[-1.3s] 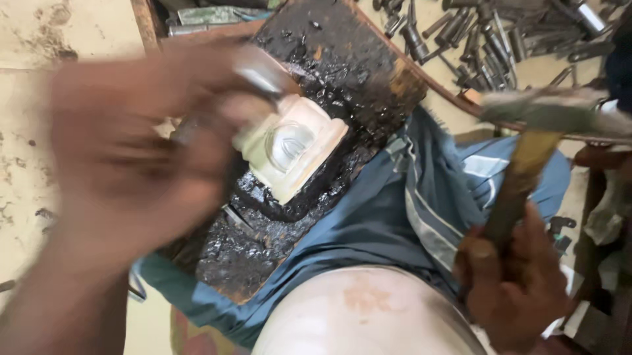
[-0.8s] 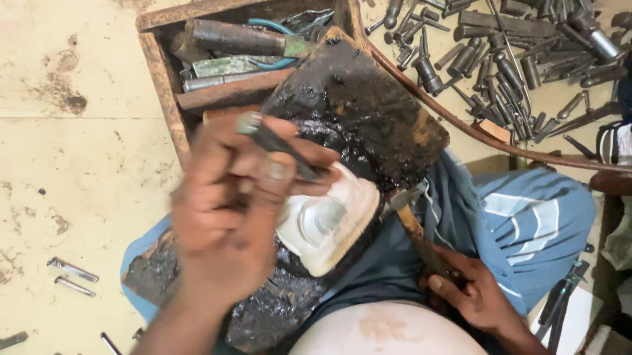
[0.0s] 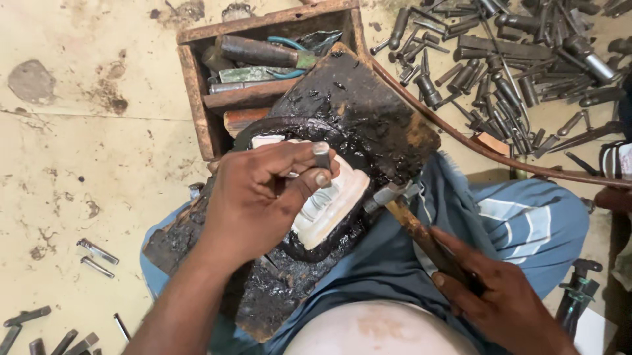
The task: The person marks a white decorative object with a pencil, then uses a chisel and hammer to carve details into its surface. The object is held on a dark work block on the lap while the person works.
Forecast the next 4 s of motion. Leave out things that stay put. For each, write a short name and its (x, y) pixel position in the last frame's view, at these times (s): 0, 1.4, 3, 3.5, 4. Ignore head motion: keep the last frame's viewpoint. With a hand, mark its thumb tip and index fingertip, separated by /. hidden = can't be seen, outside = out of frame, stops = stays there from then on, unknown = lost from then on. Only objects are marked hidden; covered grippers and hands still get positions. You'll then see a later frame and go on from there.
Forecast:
wooden-handled hammer: (427, 242) (434, 255) (450, 254) (484, 255) (484, 255)
dark steel chisel: (322, 160) (98, 157) hidden hidden hidden
left hand: (321, 176)/(322, 158) (102, 162)/(92, 153) unknown
right hand: (436, 282)/(436, 237) (445, 274)/(432, 234) (417, 253)/(413, 228) (573, 288)/(571, 287) (564, 286)/(574, 274)

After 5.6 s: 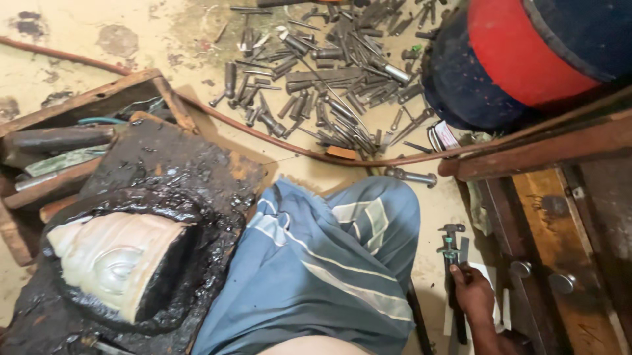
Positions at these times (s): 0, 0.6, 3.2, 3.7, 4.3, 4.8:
black and green caliper: (454, 276) (452, 271) (466, 242) stops
right hand: (453, 268)/(463, 269) (448, 268)/(460, 269) (401, 118)/(403, 109) (377, 153)/(379, 131) (349, 133)/(346, 117) (322, 9)/outside

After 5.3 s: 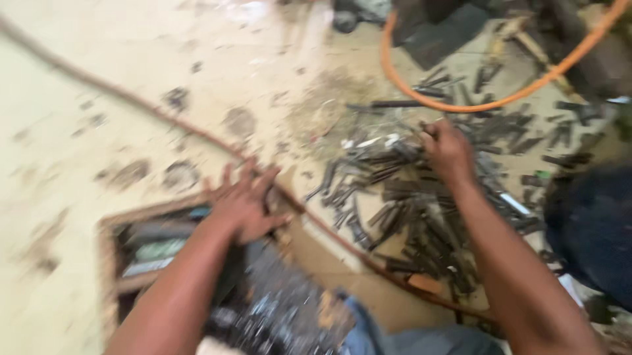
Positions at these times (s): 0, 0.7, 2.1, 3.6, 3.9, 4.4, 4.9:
white decorative object: (222, 349) outside outside stops
dark pitch-covered work block: (262, 311) outside outside stops
slim steel chisel: (417, 130) outside outside outside outside stops
left hand: (298, 219)/(281, 164) outside/(85, 354) outside outside/(230, 348) outside/(231, 351) outside/(235, 350) outside/(237, 351)
right hand: (424, 139)/(431, 138) outside outside outside outside outside outside

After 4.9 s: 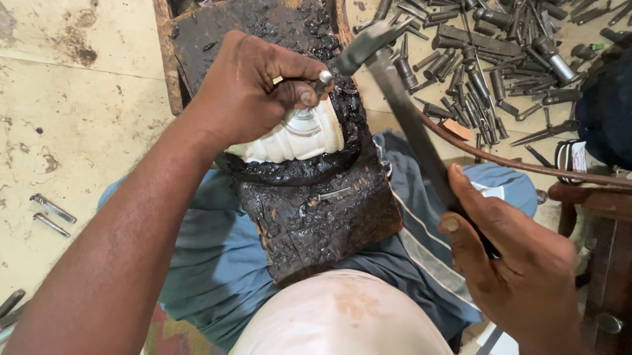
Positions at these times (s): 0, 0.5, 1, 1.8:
black-handled hammer: (415, 133) (514, 123) (542, 158) (411, 139)
left hand: (313, 91)/(326, 73) (314, 93)/(325, 77) (309, 97)/(323, 76) (302, 99)/(320, 77)
right hand: (445, 223)/(458, 175) (484, 221)/(513, 166) (491, 211)/(498, 187) (474, 224)/(487, 186)

